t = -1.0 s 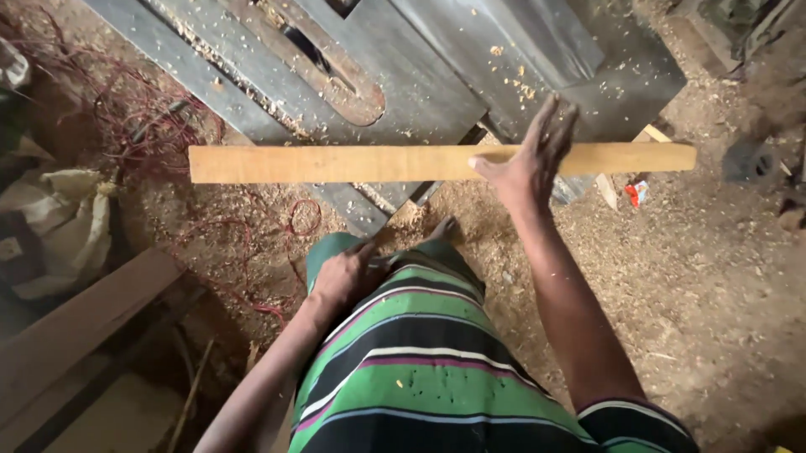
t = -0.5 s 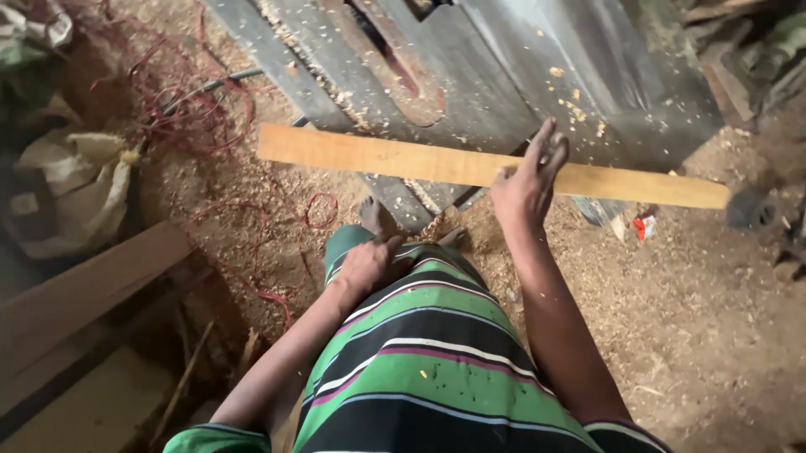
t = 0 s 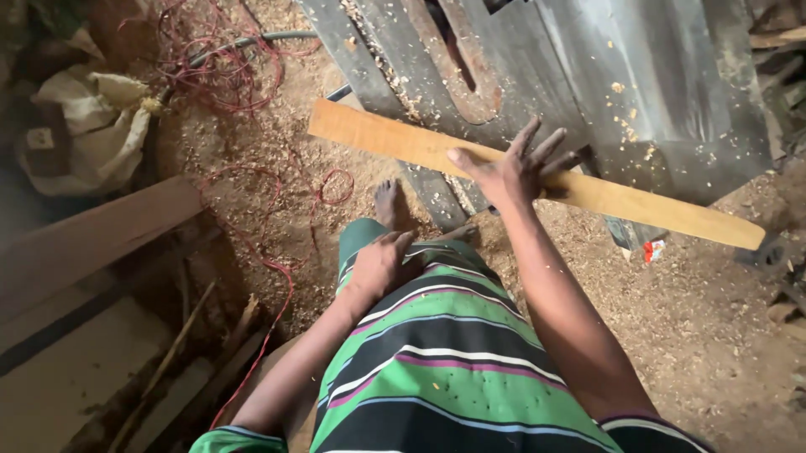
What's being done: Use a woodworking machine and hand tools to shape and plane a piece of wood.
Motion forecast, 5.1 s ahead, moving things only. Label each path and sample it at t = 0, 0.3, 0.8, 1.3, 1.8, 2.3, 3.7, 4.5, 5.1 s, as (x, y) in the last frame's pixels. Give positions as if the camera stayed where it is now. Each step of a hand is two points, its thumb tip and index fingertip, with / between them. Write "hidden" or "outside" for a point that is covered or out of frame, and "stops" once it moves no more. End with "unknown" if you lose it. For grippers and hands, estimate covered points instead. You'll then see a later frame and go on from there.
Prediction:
long light wooden plank: (535, 180) (541, 179) (559, 199) (556, 195) (573, 211) (568, 227) (461, 143) (381, 70) (366, 61)
left hand: (423, 259)/(414, 232) (388, 176)/(354, 159) (387, 128)/(326, 72) (388, 133)/(362, 111) (384, 152)/(328, 89) (383, 204)/(331, 154) (358, 74)/outside (461, 186)/(456, 174) (444, 184)/(428, 161)
right hand: (452, 161)/(540, 121) (456, 157)/(542, 121) (461, 168)/(547, 128) (458, 169)/(542, 129) (453, 189)/(496, 172) (467, 223)/(505, 201) (560, 274)/(587, 252) (514, 267)/(510, 224) (472, 255)/(468, 235)

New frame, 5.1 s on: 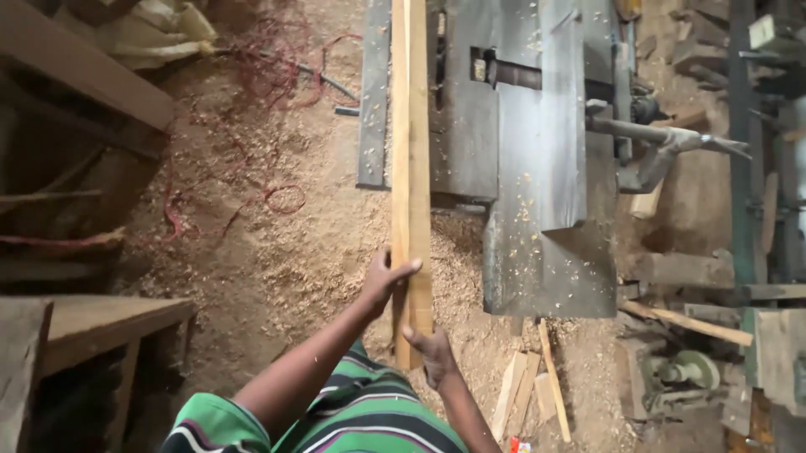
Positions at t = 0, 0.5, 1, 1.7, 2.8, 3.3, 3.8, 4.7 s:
long light wooden plank: (411, 170) (444, 246) (488, 273) (489, 204) (477, 154) (469, 255) (475, 217) (485, 42)
left hand: (418, 261)/(407, 251) (475, 306)/(456, 289) (509, 358)/(474, 365) (501, 296)/(464, 321) (485, 229)/(448, 235) (483, 362)/(465, 360) (492, 303)/(462, 325) (412, 259)/(400, 273)

